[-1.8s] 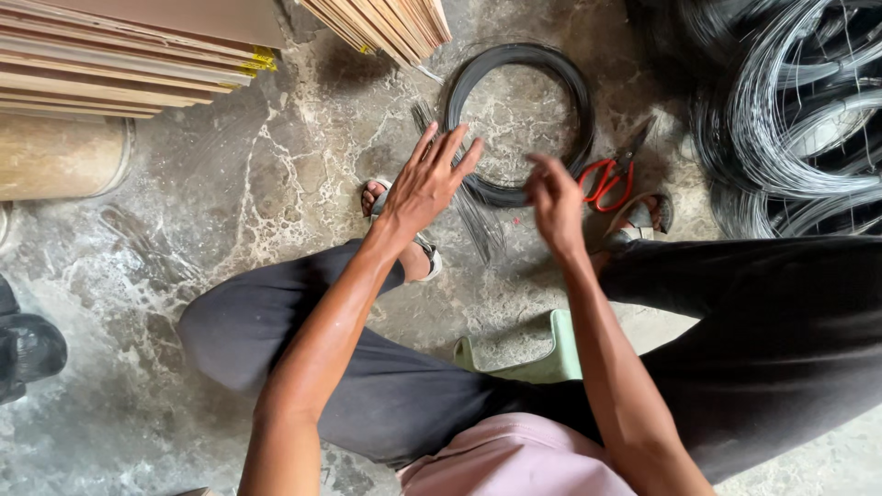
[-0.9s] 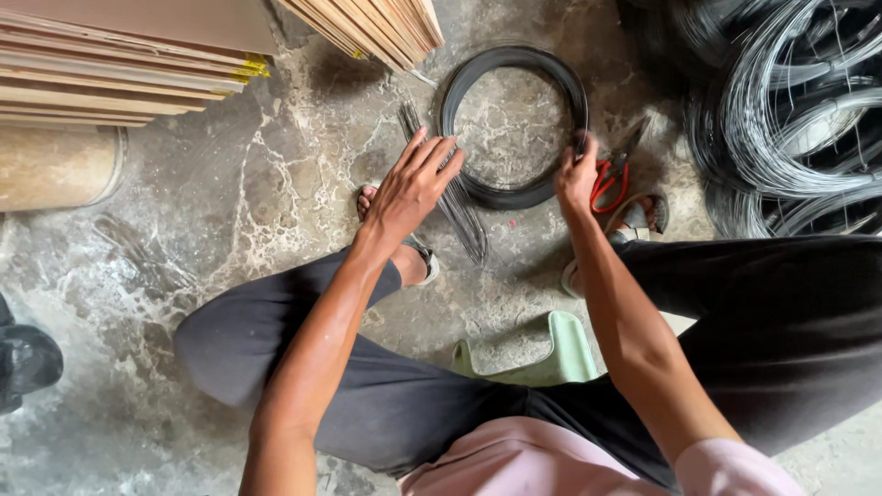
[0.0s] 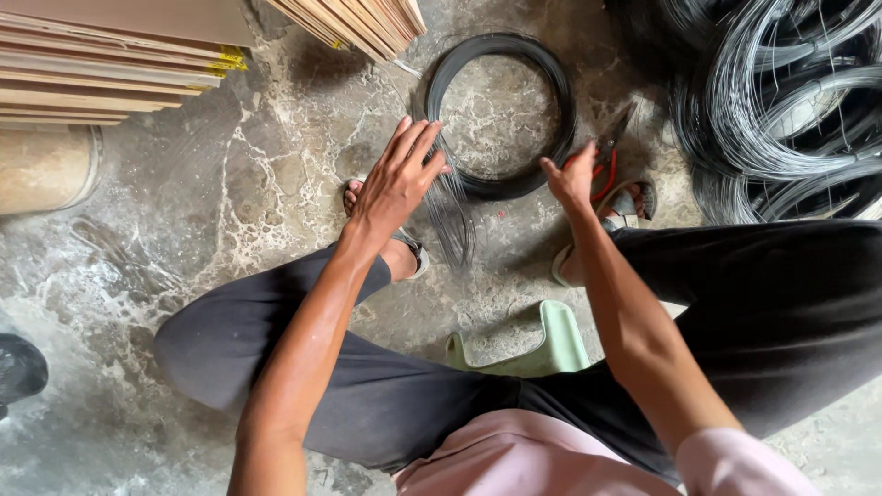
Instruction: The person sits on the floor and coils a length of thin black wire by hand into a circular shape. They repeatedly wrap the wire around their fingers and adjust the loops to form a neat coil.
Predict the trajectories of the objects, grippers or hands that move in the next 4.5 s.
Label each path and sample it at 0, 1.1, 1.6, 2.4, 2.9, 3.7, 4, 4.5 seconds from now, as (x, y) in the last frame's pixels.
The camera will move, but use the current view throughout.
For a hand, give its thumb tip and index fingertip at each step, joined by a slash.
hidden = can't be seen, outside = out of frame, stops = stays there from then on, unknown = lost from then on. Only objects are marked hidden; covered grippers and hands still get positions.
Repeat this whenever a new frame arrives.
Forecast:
left hand: (450, 170)/(440, 155) (447, 166)/(443, 143) (442, 167)/(444, 138) (445, 167)/(445, 147) (450, 173)/(466, 143) (436, 172)/(448, 155) (450, 171)/(457, 148) (457, 176)/(438, 164)
right hand: (543, 160)/(594, 137) (549, 154)/(590, 144) (527, 183)/(522, 160) (535, 122)/(558, 105) (464, 209)/(458, 195) (512, 177)/(506, 166) (475, 222)/(461, 209) (535, 141)/(592, 108)

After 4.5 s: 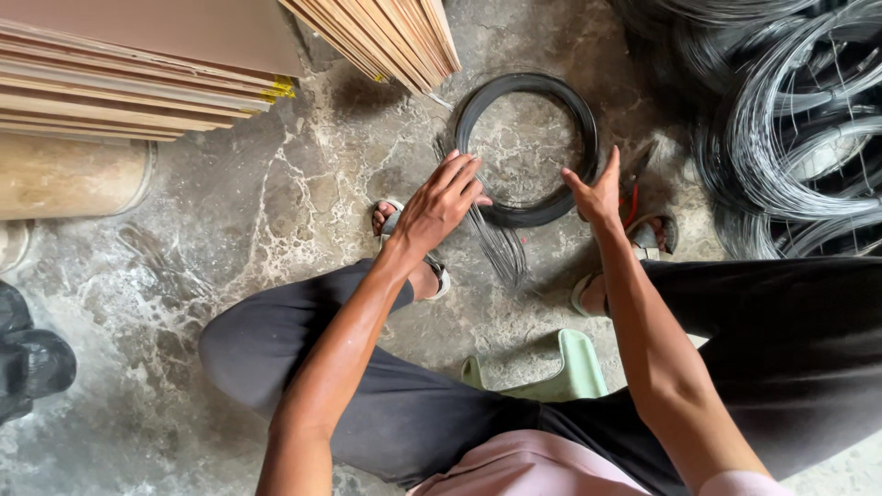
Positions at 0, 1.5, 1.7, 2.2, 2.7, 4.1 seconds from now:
small bundle of thin black wire loops: (482, 216) (467, 208) (462, 205) (483, 220) (452, 203) (491, 222)
left hand: (491, 200)/(473, 188) (468, 187)/(494, 159) (458, 181)/(480, 171) (482, 202)/(469, 188) (454, 183)/(483, 156) (502, 199)/(503, 171)
right hand: (562, 172)/(618, 144) (537, 202)/(528, 197) (503, 241)/(491, 234) (566, 159)/(610, 139) (500, 216)/(493, 202) (542, 209)/(539, 207)

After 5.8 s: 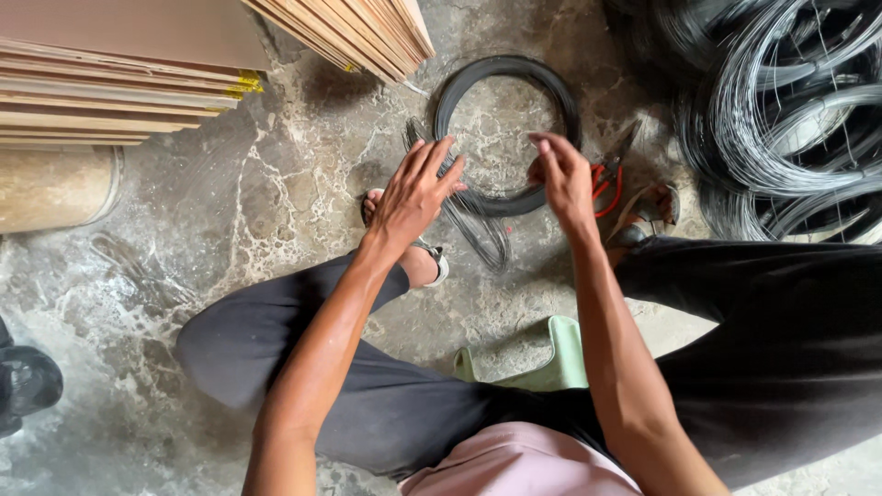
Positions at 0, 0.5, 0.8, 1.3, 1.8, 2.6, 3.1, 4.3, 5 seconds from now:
small bundle of thin black wire loops: (459, 200) (452, 214) (455, 218) (443, 185) (461, 209) (444, 194) (461, 208) (458, 210) (445, 209)
left hand: (458, 184)/(462, 158) (461, 186)/(448, 176) (462, 191)/(454, 171) (470, 186)/(469, 169) (468, 197)/(463, 185) (463, 190)/(486, 171) (477, 192)/(481, 167) (472, 194)/(487, 163) (471, 192)/(471, 158)
right hand: (542, 144)/(532, 135) (536, 179)/(561, 178) (546, 158)/(561, 149) (465, 226)/(459, 212) (553, 153)/(585, 150) (463, 239)/(461, 223) (563, 164)/(618, 147) (473, 221)/(476, 211) (465, 252)/(467, 249)

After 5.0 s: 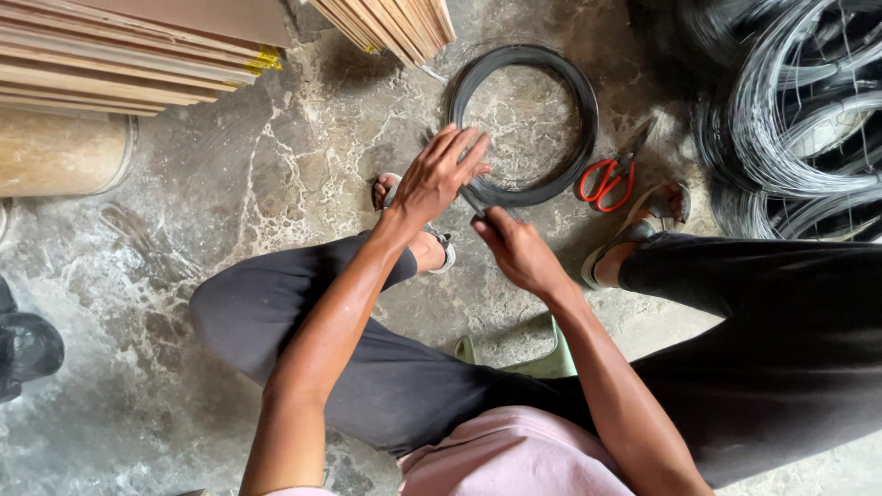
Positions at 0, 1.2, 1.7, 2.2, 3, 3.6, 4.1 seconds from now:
small bundle of thin black wire loops: (462, 186) (455, 173) (472, 177) (470, 170) (468, 178) (457, 166) (471, 180)
left hand: (488, 171)/(491, 136) (488, 172)/(497, 121) (484, 161)/(460, 155) (482, 157)/(486, 115) (482, 162)/(466, 140) (478, 157)/(470, 133) (470, 158)/(460, 152)
right hand: (480, 229)/(481, 227) (484, 210)/(474, 200) (565, 146)/(615, 128) (509, 184)/(502, 166) (575, 122)/(588, 106) (488, 205)/(479, 190) (556, 133)/(608, 117)

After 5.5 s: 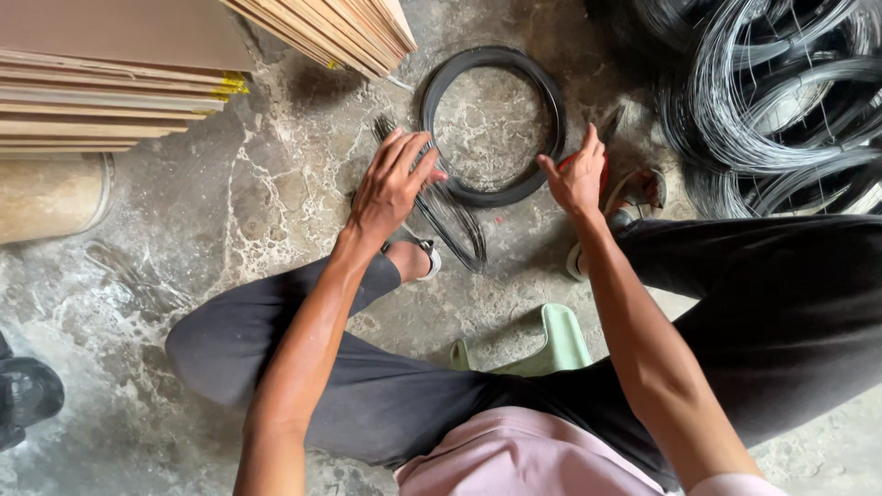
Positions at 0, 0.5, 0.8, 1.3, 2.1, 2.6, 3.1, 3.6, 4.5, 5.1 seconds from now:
left hand: (441, 177)/(435, 153) (444, 174)/(435, 145) (438, 168)/(438, 125) (458, 179)/(423, 174) (439, 166)/(444, 121) (455, 178)/(424, 173) (452, 175)/(436, 152) (443, 168)/(418, 162) (445, 166)/(426, 135) (439, 167)/(433, 145)
right hand: (541, 160)/(591, 123) (522, 145)/(516, 142) (458, 198)/(450, 188) (544, 137)/(591, 116) (450, 203)/(441, 199) (543, 139)/(581, 116) (513, 132)/(505, 125) (464, 199)/(453, 189) (500, 137)/(491, 122) (461, 180)/(460, 185)

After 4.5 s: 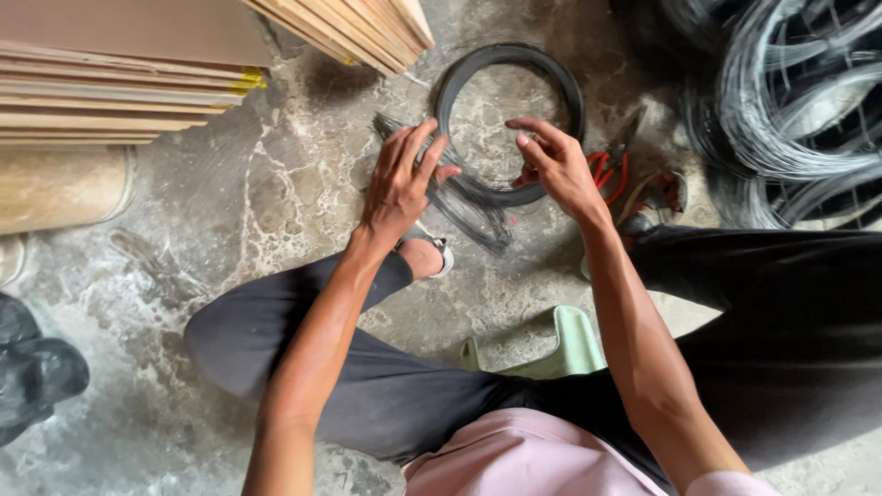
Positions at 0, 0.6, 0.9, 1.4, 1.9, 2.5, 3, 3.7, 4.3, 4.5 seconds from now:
left hand: (462, 167)/(444, 135) (455, 167)/(450, 145) (461, 170)/(453, 143) (458, 167)/(451, 134) (442, 158)/(429, 143) (453, 164)/(428, 159) (443, 156)/(426, 120) (446, 167)/(445, 143) stops
right hand: (519, 137)/(510, 121) (478, 181)/(477, 185) (553, 151)/(603, 121) (528, 127)/(523, 110) (480, 192)/(473, 190) (534, 130)/(570, 92) (475, 175)/(462, 148) (432, 218)/(433, 185) (541, 149)/(585, 110) (521, 140)/(540, 111)

